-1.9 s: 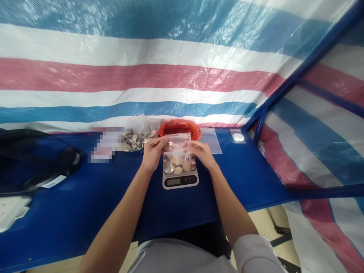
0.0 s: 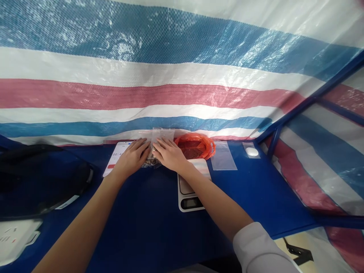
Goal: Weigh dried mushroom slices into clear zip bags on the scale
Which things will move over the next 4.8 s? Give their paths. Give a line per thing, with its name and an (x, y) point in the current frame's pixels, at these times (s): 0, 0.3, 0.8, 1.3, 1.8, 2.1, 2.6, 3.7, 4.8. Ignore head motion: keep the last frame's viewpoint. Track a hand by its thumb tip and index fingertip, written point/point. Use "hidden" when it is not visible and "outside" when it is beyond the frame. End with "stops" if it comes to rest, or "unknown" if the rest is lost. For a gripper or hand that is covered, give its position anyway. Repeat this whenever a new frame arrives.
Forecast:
left hand: (149, 150)/(153, 143) (149, 150)/(153, 142) (166, 159)/(166, 151) (175, 181)/(176, 171) (174, 182)/(173, 169) (174, 182)/(174, 169) (174, 182)/(174, 169) (173, 158)/(173, 147) (162, 150)/(168, 148)
right hand: (153, 152)/(151, 145) (153, 152)/(151, 145) (183, 162)/(179, 155) (216, 175)/(212, 168) (215, 177)/(211, 167) (215, 177)/(211, 167) (215, 177)/(211, 167) (213, 168)/(209, 163) (214, 168)/(209, 163)

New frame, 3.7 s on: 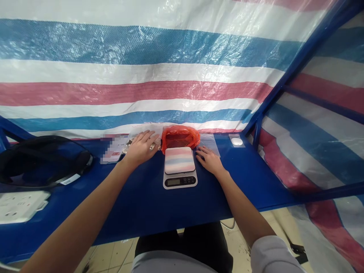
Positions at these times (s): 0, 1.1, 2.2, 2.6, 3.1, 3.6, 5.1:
clear zip bag: (151, 136) (152, 141) (173, 153) stops
bunch of dried mushroom slices: (152, 146) (153, 145) (164, 158) (164, 158) (161, 163) (160, 158) (161, 157)
left hand: (158, 144)/(159, 136) (149, 139)/(156, 137) (165, 152)/(163, 147) (164, 153)/(164, 147) (177, 142)/(175, 150) (179, 139)/(177, 145) (175, 142)/(173, 146)
right hand: (198, 156)/(195, 152) (198, 155)/(195, 152) (185, 147)/(185, 143) (184, 148)/(184, 146) (178, 146)/(177, 143) (178, 146)/(175, 144) (179, 143)/(179, 145)

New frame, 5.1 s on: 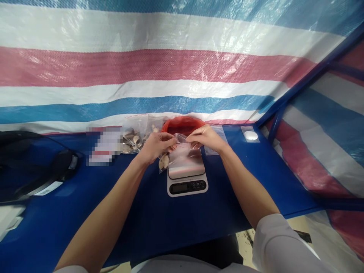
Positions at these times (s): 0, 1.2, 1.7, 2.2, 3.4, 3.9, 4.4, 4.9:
clear zip bag: (175, 152) (178, 150) (182, 144) (180, 147) (181, 138) (182, 128) (177, 122) (177, 124)
bunch of dried mushroom slices: (164, 161) (166, 160) hidden hidden (173, 148) (165, 129) (160, 118) (168, 128)
left hand: (182, 140)/(178, 144) (181, 143)/(178, 133) (185, 151)/(182, 129) (187, 150)/(183, 131) (182, 148)/(176, 145) (178, 131)/(171, 132) (172, 123)/(167, 117) (170, 114)/(168, 119)
right hand: (186, 141)/(186, 143) (190, 141)/(189, 144) (191, 138)/(191, 140) (179, 145)/(181, 147) (198, 133)/(196, 131) (196, 116)/(192, 113) (192, 119)/(191, 120) (190, 123)/(189, 124)

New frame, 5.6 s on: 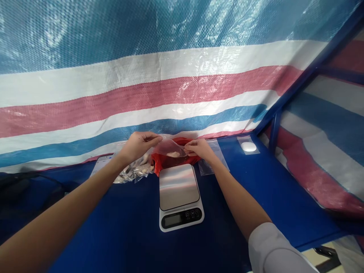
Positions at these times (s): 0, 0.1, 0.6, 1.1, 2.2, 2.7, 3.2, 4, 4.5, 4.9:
clear zip bag: (169, 147) (170, 148) (167, 145) (166, 145) (167, 145) (166, 147) (164, 145) stops
bunch of dried mushroom slices: (173, 154) (174, 154) (169, 154) (169, 153) (171, 152) (171, 152) (169, 150) (169, 149) (165, 148) (167, 150)
left hand: (163, 139)/(162, 142) (162, 143)/(161, 144) (157, 138)/(156, 142) (155, 135)/(153, 142) (154, 137)/(153, 142) (152, 142)/(152, 146) (148, 138)/(149, 144) (157, 138)/(154, 143) (151, 134)/(151, 140) (153, 135)/(152, 142)
right hand: (185, 148)/(184, 150) (185, 148)/(184, 149) (181, 147)/(181, 149) (180, 147)/(180, 149) (182, 145)/(181, 147) (181, 145)/(180, 146) (177, 147)/(178, 148) (176, 147)/(177, 145) (176, 147)/(176, 146) (175, 148)/(175, 149)

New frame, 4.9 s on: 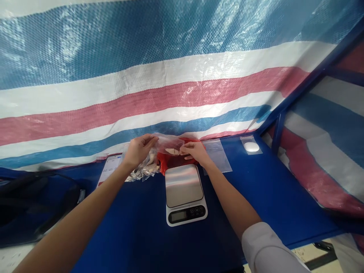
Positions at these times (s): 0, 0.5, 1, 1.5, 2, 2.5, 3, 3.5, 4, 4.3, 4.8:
clear zip bag: (169, 143) (169, 145) (167, 144) (167, 145) (166, 144) (165, 146) (167, 146) (164, 148) (167, 155) (178, 172) (181, 177)
bunch of dried mushroom slices: (172, 151) (173, 152) (171, 151) (169, 153) (173, 151) (175, 151) (178, 153) (178, 156) hidden hidden hidden
left hand: (159, 138)/(158, 143) (161, 141)/(159, 146) (160, 139)/(158, 143) (159, 139)/(158, 143) (157, 138)/(156, 142) (156, 142)/(153, 147) (157, 144)/(155, 148) (154, 143)/(153, 146) (155, 156)/(158, 155) (166, 171)/(166, 164) (165, 170)/(167, 169)
right hand: (179, 148)/(180, 150) (181, 149)/(182, 149) (179, 154)/(175, 148) (174, 156)/(173, 155) (174, 155)/(175, 154) (179, 155)/(178, 155) (178, 149)/(178, 147) (176, 146)/(177, 142) (185, 153)/(186, 148) (195, 164)/(195, 158) (198, 167)/(199, 161)

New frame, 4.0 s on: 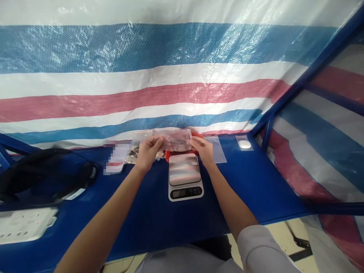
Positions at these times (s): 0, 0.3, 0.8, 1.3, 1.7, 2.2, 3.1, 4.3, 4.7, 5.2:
clear zip bag: (173, 140) (181, 155) (184, 160) (186, 159) (204, 150) (214, 149) (213, 147) (212, 147) stops
left hand: (165, 138)/(166, 140) (173, 152)/(172, 149) (172, 152)/(172, 154) (178, 150)/(178, 148) (204, 147)/(201, 149) (211, 146)/(209, 147) (218, 163)/(217, 158) (212, 163)/(210, 158) (183, 166)/(183, 160) (167, 176)/(167, 165)
right hand: (189, 140)/(189, 138) (196, 150)/(196, 147) (199, 154)/(199, 150) (200, 152)/(199, 148) (210, 145)/(209, 141) (221, 138)/(220, 136) (215, 137)/(212, 133) (215, 150)/(210, 146) (208, 169)/(204, 164) (204, 172)/(200, 163)

